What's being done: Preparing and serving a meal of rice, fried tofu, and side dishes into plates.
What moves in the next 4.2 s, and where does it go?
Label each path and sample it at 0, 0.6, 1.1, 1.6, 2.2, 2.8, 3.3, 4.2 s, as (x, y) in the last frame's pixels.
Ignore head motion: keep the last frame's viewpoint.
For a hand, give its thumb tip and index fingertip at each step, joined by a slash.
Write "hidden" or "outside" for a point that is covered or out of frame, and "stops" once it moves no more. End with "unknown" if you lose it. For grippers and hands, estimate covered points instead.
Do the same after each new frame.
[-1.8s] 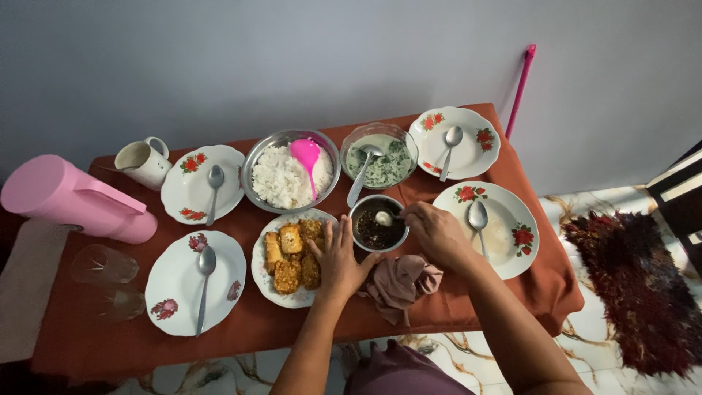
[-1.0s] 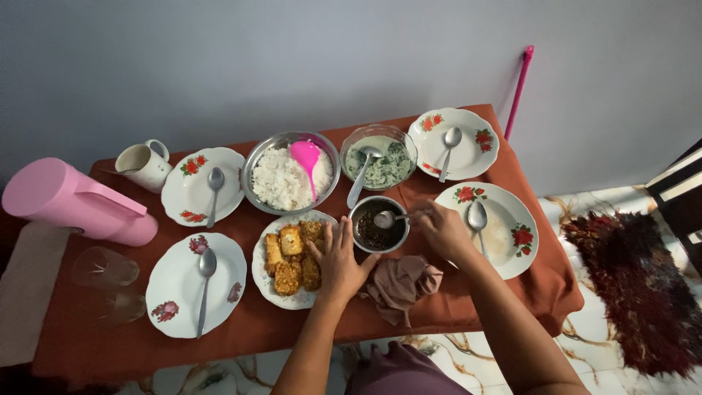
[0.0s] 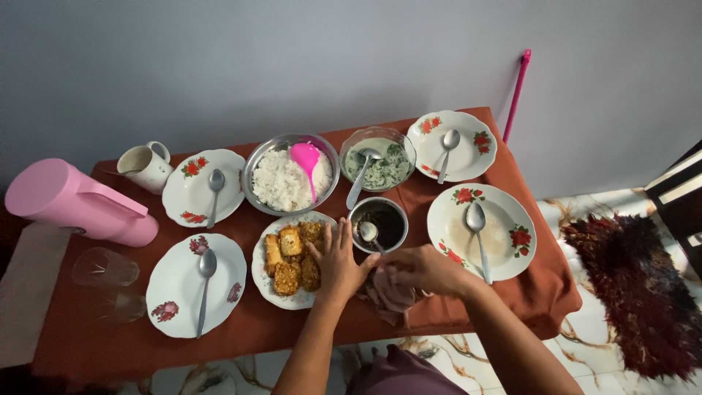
dusty pink wiping cloth: (395, 292) (413, 280) (397, 293) (401, 291) (464, 310) (496, 312) (522, 309) (405, 324)
left hand: (377, 256)/(345, 220) (357, 273)/(342, 230) (381, 301)/(373, 283) (371, 297)/(376, 272) (409, 322)/(406, 289) (470, 340)/(475, 297) (485, 345)/(489, 302) (385, 303)/(388, 284)
right hand: (392, 279)/(380, 264) (368, 274)/(365, 255) (394, 300)/(391, 269) (393, 309)/(390, 285) (459, 309)/(462, 298) (497, 305)/(504, 299) (577, 295)/(581, 290) (430, 321)/(422, 298)

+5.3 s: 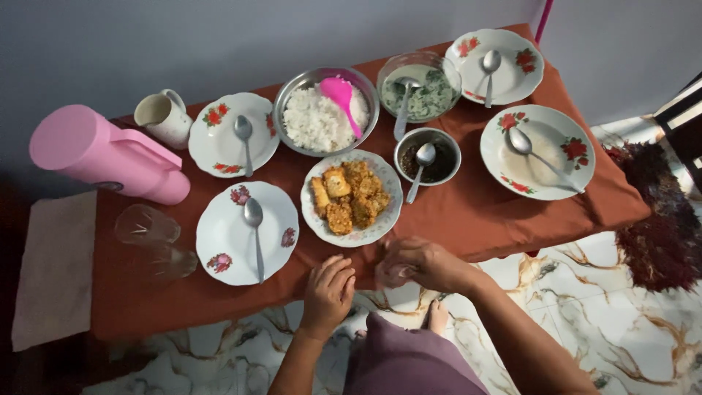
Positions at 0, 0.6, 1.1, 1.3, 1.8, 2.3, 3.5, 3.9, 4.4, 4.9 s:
dusty pink wiping cloth: (395, 270) (352, 285) (331, 285) (322, 277) (299, 278) (274, 313) (235, 336) (343, 288) (428, 222) (455, 204)
left hand: (351, 276)/(350, 269) (330, 278)/(332, 270) (329, 277)/(319, 257) (318, 274)/(304, 256) (295, 302)/(293, 287) (243, 308)/(242, 295) (191, 312)/(190, 308) (303, 315)/(310, 302) (393, 283)/(405, 264) (418, 283)/(429, 244)
right hand: (403, 272)/(390, 256) (355, 290)/(348, 280) (331, 295)/(316, 274) (329, 283)/(312, 261) (306, 286)/(293, 269) (281, 312)/(269, 299) (255, 345)/(237, 317) (354, 299)/(347, 269) (440, 219)/(441, 205) (460, 197)/(464, 185)

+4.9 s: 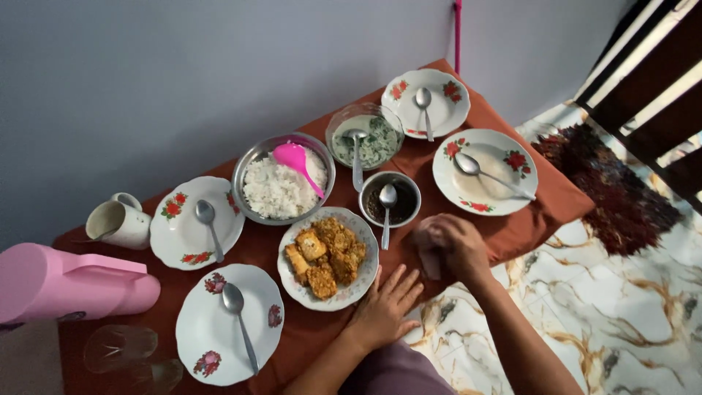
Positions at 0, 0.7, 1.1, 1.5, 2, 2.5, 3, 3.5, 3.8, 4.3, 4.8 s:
dusty pink wiping cloth: (432, 244) (426, 228) (426, 231) (446, 230) stops
left hand: (418, 327)/(419, 284) (421, 309)/(423, 280) (419, 309)/(420, 278) (424, 306)/(424, 267) (443, 293)/(443, 250) (449, 290)/(448, 250) (378, 258)/(372, 238) (301, 246)/(284, 231) (301, 237)/(276, 224) (298, 219)/(264, 210) (334, 214)/(297, 183)
right hand: (435, 233)/(435, 222) (432, 224)/(430, 209) (431, 225)/(431, 213) (456, 230)/(460, 213) (491, 210)/(475, 214) (479, 219)/(472, 218) (447, 254)/(441, 252) (349, 229)/(339, 210) (342, 224)/(338, 210) (328, 215)/(326, 192) (406, 140)/(416, 116)

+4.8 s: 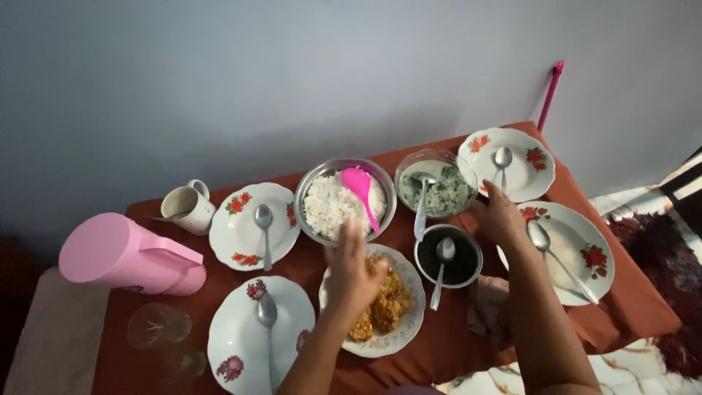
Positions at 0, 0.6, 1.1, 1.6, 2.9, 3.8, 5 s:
left hand: (383, 260)/(355, 220) (424, 235)/(406, 211) (412, 264)/(411, 261) (348, 274)/(346, 267) (243, 327)/(223, 305) outside/(102, 365) (135, 281)/(85, 248)
right hand: (472, 200)/(489, 179) (469, 202)/(475, 181) (468, 235)/(467, 231) (461, 245)/(455, 238) (313, 317)/(302, 299) outside/(144, 350) (259, 237)/(263, 230)

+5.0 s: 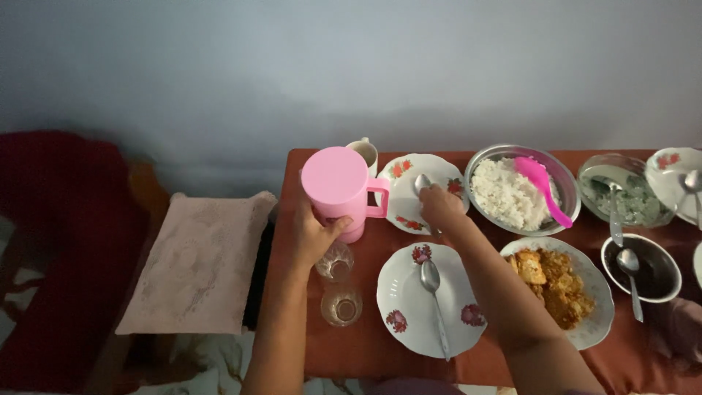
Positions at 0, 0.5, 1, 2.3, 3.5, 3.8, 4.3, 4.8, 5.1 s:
large pink tumbler with handle: (339, 199) (339, 202) (348, 211) (342, 210) (343, 211) (344, 213) (348, 210) stops
round pink lid: (335, 174) (335, 174) (338, 183) (335, 186) (338, 187) (338, 190) (401, 142) (406, 200) (412, 201)
metal tablespoon: (428, 197) (432, 203) (439, 211) (439, 211) (439, 211) (439, 211) (439, 211) hidden hidden
left hand: (352, 220)/(315, 179) (360, 224)/(324, 182) (364, 226)/(353, 212) (359, 230)/(334, 191) (362, 230)/(340, 198) (365, 231)/(338, 192) (366, 235)/(337, 183) (367, 231)/(329, 180) (365, 230)/(326, 177)
right hand: (424, 209)/(425, 204) (358, 181)/(369, 152) (315, 211)/(323, 162) (330, 228)/(310, 163) (335, 232)/(312, 167) (349, 225)/(310, 173) (384, 167)/(393, 120) (398, 229)/(400, 181) (397, 215)/(400, 180)

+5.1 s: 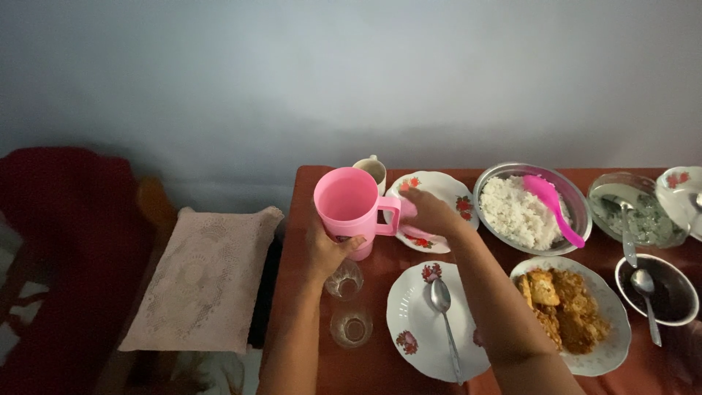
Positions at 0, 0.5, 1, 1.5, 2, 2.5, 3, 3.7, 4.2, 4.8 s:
large pink tumbler with handle: (349, 214) (350, 213) (356, 211) (375, 208) (376, 217) (359, 236) (340, 246) (325, 252) stops
round pink lid: (415, 212) (430, 218) stops
clear drinking glass: (344, 280) (344, 280) (344, 280) (344, 280) (335, 282) (296, 248) (279, 256) (267, 264) stops
left hand: (368, 238)/(330, 186) (365, 236)/(335, 198) (373, 233)/(339, 182) (336, 260)/(311, 207) (332, 310)/(331, 258) (313, 265)/(292, 228) (298, 274)/(274, 235) (286, 282)/(262, 245) stops
right hand: (400, 225)/(402, 191) (389, 205)/(382, 218) (395, 204)/(392, 215) (427, 197)/(433, 215) (432, 206)/(432, 221) (401, 221)/(394, 228) (367, 229)/(371, 240) (331, 233)/(340, 235) (331, 232)/(343, 236) (339, 231)/(345, 236)

